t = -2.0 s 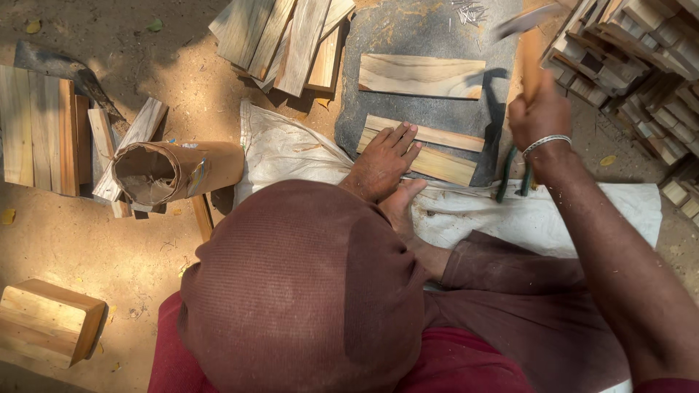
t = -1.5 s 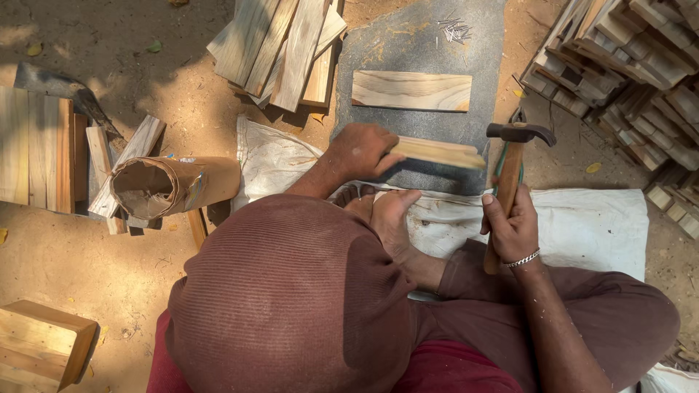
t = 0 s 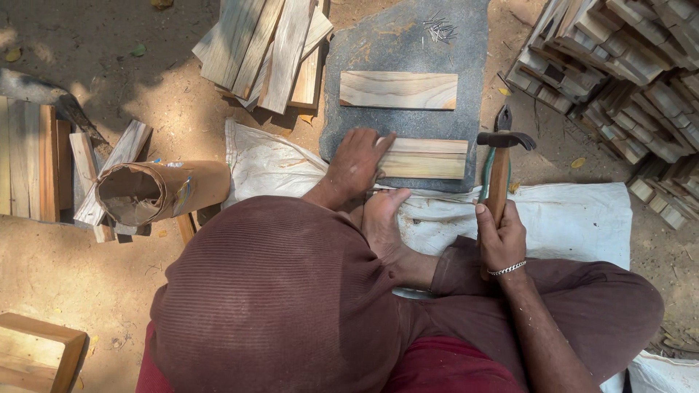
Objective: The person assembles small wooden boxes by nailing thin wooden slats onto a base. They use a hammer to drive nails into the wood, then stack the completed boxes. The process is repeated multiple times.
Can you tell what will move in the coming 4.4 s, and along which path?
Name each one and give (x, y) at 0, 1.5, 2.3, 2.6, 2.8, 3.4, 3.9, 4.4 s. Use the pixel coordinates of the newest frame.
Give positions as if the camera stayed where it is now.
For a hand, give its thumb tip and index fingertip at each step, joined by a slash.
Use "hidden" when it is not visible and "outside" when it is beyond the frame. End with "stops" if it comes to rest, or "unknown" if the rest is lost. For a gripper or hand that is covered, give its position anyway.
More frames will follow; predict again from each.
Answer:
claw hammer with wooden handle: (498, 186) (460, 181) (464, 177) (465, 176) (474, 180) (463, 181) (486, 196) (453, 181)
left hand: (382, 166)/(392, 136) (413, 55)/(425, 48) (419, 142)/(418, 142) (423, 143)/(418, 144) (422, 146)/(420, 143) (419, 146)/(420, 141) (419, 146)/(416, 144) (415, 150)/(417, 127)
right hand: (481, 208)/(485, 211) (453, 206)/(470, 207) (455, 199)/(472, 199) (456, 197)/(472, 199) (464, 200)/(473, 206) (462, 210)/(481, 212) (462, 205)/(477, 205) (463, 211)/(478, 206)

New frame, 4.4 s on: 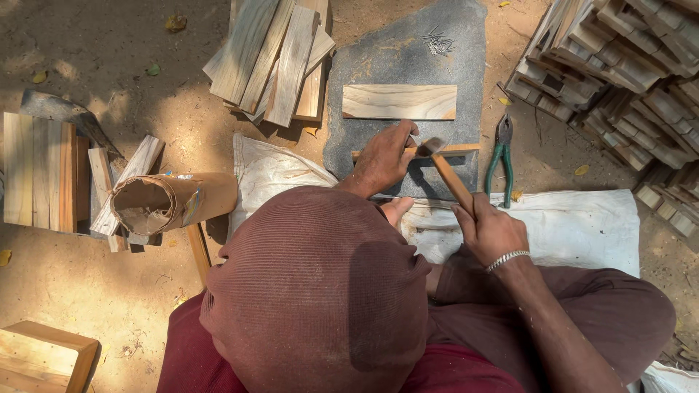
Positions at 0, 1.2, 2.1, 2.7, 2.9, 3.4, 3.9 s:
claw hammer with wooden handle: (453, 180) (433, 179) (482, 144) (473, 141) (471, 140) (507, 122) (467, 58)
wide plank with wavy grain: (400, 102) (400, 102) (411, 133) stops
narrow pale wooden slat: (416, 151) (407, 165) stops
left hand: (414, 150)/(415, 128) (403, 172)/(401, 161) (368, 158)/(359, 137) (370, 157)/(356, 137) (367, 156)/(350, 131) (393, 189)/(386, 150) (396, 186)/(393, 153)
right hand: (464, 209)/(479, 204) (432, 201)/(449, 208) (455, 171)/(470, 165) (449, 167)/(469, 152) (447, 167)/(467, 154) (486, 150)/(493, 145) (481, 88)/(486, 79)

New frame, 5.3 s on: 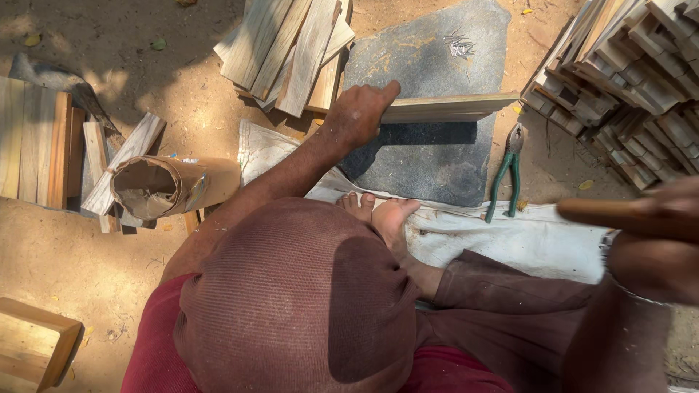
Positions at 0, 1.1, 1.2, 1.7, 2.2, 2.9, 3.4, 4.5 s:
claw hammer with wooden handle: (644, 218) (531, 193) (505, 201) (462, 272) (465, 285) stops
wide plank with wavy grain: (437, 103) (416, 132) (420, 135) (423, 131) (455, 192) outside outside hidden
narrow pale wooden slat: (433, 111) (415, 157) (418, 161) (419, 156) (449, 197) hidden hidden hidden
yellowish wooden plank: (429, 118) (413, 177) (417, 180) (417, 175) (445, 202) hidden hidden hidden
grey-green grained plank: (253, 39) (253, 39) (253, 39) (253, 39) (253, 39) (253, 39) (253, 39) (251, 61)
narrow tan wooden slat: (280, 46) (280, 46) (280, 46) (280, 46) (280, 46) (280, 46) (280, 46) (280, 68)
left hand: (376, 114)/(389, 94) (391, 203)/(395, 154) (392, 198)/(397, 153) (390, 196)/(415, 123) (415, 180)/(444, 150) (393, 172)/(402, 137) (390, 170)/(398, 136) (276, 109)/(242, 95)
right hand: (565, 170)/(582, 154) (499, 214)/(507, 199) (470, 205)/(483, 194) (444, 271)/(442, 278) (473, 217)/(473, 204) outside outside (316, 125)/(328, 108)

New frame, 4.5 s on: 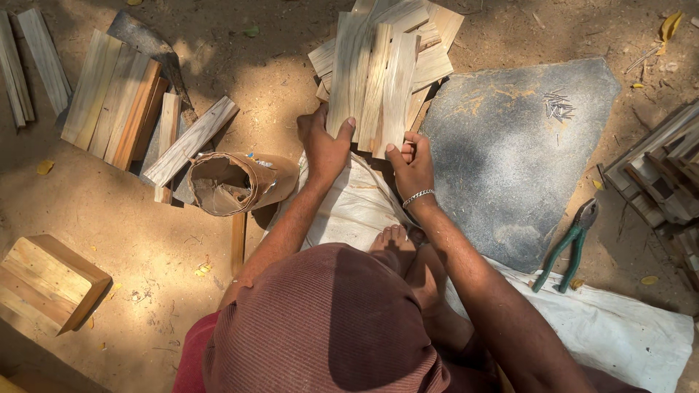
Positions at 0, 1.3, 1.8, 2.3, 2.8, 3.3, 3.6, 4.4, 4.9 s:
claw hammer with wooden handle: (512, 354) (512, 354) (512, 354) (512, 354) (512, 354) (512, 354) (515, 354) (523, 353) (587, 309)
grey-green grained plank: (345, 74) (463, 190) (487, 214) (481, 219) (486, 215) (481, 211) (480, 214) (480, 214) (486, 208)
narrow tan wooden slat: (372, 87) (490, 177) (502, 194) (497, 198) stops
whitish plank with reddish patch: (398, 94) (511, 165) (514, 175) (507, 178) stops
left hand: (352, 122)/(323, 101) (480, 224)/(465, 189) (454, 230)/(472, 155) (459, 237)/(451, 161) (444, 208)/(440, 195) (483, 155)/(489, 143) (537, 109)/(544, 108) (509, 153)/(512, 149) (498, 213)/(497, 211)
right hand: (388, 147)/(403, 132) (511, 181)/(529, 162) (554, 220)/(575, 197) (549, 217)/(571, 200) (524, 234)/(554, 218) (522, 241)/(561, 224) (512, 305)/(527, 280) (481, 322)/(502, 289) (536, 302)/(547, 280)

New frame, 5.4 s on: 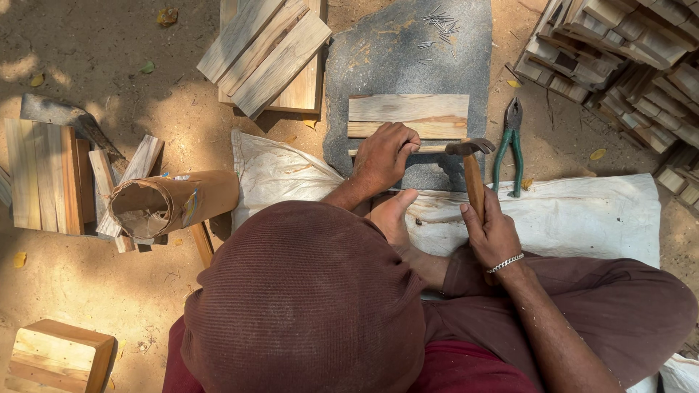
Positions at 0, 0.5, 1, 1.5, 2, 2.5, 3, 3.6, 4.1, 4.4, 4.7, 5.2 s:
claw hammer with wooden handle: (475, 191) (483, 188) (456, 185) (463, 179) (457, 180) (448, 166) (469, 183) (432, 174) (461, 161) (456, 157) (458, 161) (463, 156)
grey-green grained plank: (417, 150) (416, 150) (412, 149) (415, 150) (410, 151) (411, 148) (413, 176) (401, 171) (418, 190) (423, 191) (431, 192) (437, 185)
narrow tan wooden slat: (411, 130) (411, 130) (411, 130) (411, 130) (411, 130) (411, 130) (411, 130) (411, 130) (394, 159) (397, 160) (403, 162) (411, 158)
left hand: (414, 145)/(413, 146) (417, 148)/(415, 146) (414, 151)/(412, 149) (415, 154)/(413, 143) (407, 153)/(409, 131) (406, 155)/(406, 136) (407, 176)/(410, 150) (406, 190)/(400, 163) (363, 292)/(373, 248) (355, 263)/(356, 229) (345, 257)/(343, 226) (347, 234)/(345, 206)
right hand: (465, 207)/(479, 189) (470, 207)/(479, 196) (456, 206)/(471, 202) (458, 197)/(477, 198) (457, 199)/(470, 193) (454, 190)/(472, 193) (461, 200)/(475, 205) (431, 188)/(448, 189) (450, 173)/(462, 172) (444, 174)/(462, 164) stops

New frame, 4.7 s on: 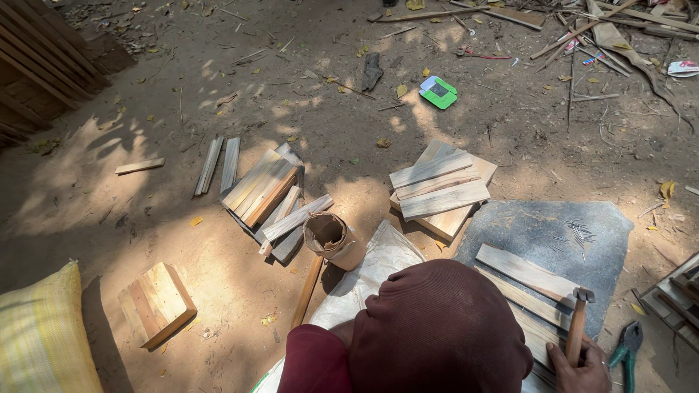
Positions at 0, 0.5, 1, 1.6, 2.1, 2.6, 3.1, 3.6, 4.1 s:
claw hammer with wooden handle: (575, 333) (581, 332) (582, 334) (584, 330) (580, 332) (635, 363) (659, 331) (622, 277) (621, 373)
grey-green grained plank: (535, 344) (543, 342) (541, 339) (544, 337) (540, 339) (514, 323) (523, 318) (516, 319) (531, 290)
narrow tan wooden slat: (524, 299) (531, 301) (530, 299) (532, 297) (528, 299) (530, 301) (535, 292) (525, 292) (537, 286)
whitish plank with reddish patch: (528, 274) (528, 274) (528, 274) (528, 274) (528, 274) (539, 276) (544, 249) stops
left hand: (453, 338)/(465, 312) (457, 322)/(468, 299) (462, 328)/(473, 307) (463, 331)/(473, 312) (467, 330)/(476, 312) (506, 267)/(515, 250) (501, 317)/(520, 287) (491, 327)/(508, 298) (499, 272)/(509, 264)
right hand: (547, 343)/(570, 343) (550, 342)/(570, 344) (552, 338)/(575, 341) (553, 332)/(578, 331) (547, 336)/(565, 335) (610, 365)/(618, 364) (629, 324)/(647, 330) (610, 298)/(620, 289) (600, 370)/(618, 355)

